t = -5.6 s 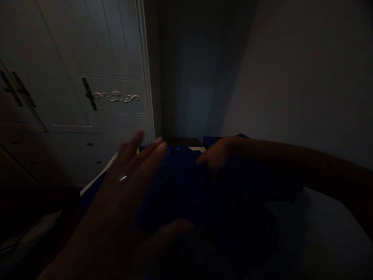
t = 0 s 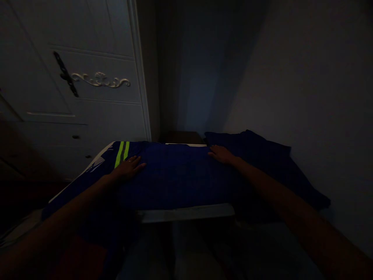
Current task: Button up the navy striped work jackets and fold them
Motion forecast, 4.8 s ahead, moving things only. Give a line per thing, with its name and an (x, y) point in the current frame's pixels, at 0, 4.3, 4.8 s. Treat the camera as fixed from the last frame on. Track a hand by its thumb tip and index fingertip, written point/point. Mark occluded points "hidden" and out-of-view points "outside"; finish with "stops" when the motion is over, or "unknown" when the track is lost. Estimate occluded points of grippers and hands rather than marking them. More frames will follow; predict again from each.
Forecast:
plain navy work garment: (178, 177) (257, 174) (257, 170)
left hand: (144, 163)/(139, 157) (216, 121)/(219, 123) (219, 128)/(220, 130)
right hand: (208, 152)/(209, 147) (287, 188)/(273, 185) unknown

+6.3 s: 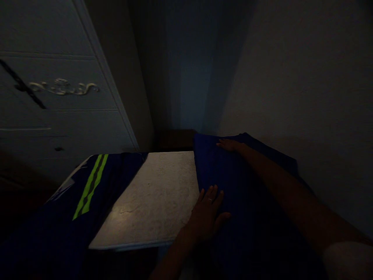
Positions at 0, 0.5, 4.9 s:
navy jacket with neon stripes: (73, 210) (52, 228) (105, 230)
left hand: (225, 215)/(221, 193) (105, 196)/(100, 194) (113, 279)/outside
right hand: (216, 144)/(219, 141) (181, 167)/(180, 159) outside/(140, 260)

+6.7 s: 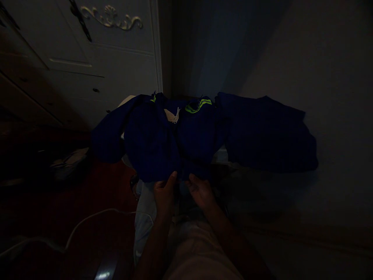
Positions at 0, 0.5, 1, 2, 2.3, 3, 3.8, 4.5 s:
left hand: (176, 172)/(176, 179) (177, 172)/(177, 184) (179, 173)/(170, 182) (180, 167)/(176, 174) (181, 165)/(178, 171) (180, 166)/(176, 169) (178, 162)/(175, 162) (183, 165)/(173, 164)

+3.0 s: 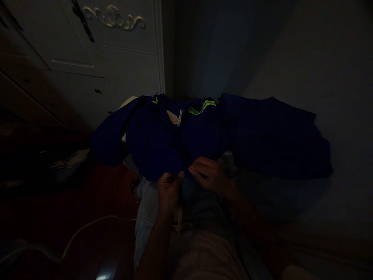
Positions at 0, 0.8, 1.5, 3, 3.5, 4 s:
left hand: (184, 171)/(180, 175) (182, 168)/(179, 167) (188, 171)/(177, 169) (167, 162)/(168, 161) (163, 161)/(164, 161) (173, 154)/(157, 152)
right hand: (191, 172)/(188, 173) (184, 166)/(185, 173) (189, 166)/(186, 168) (184, 159)/(184, 156) (176, 155)/(177, 161) (189, 155)/(192, 157)

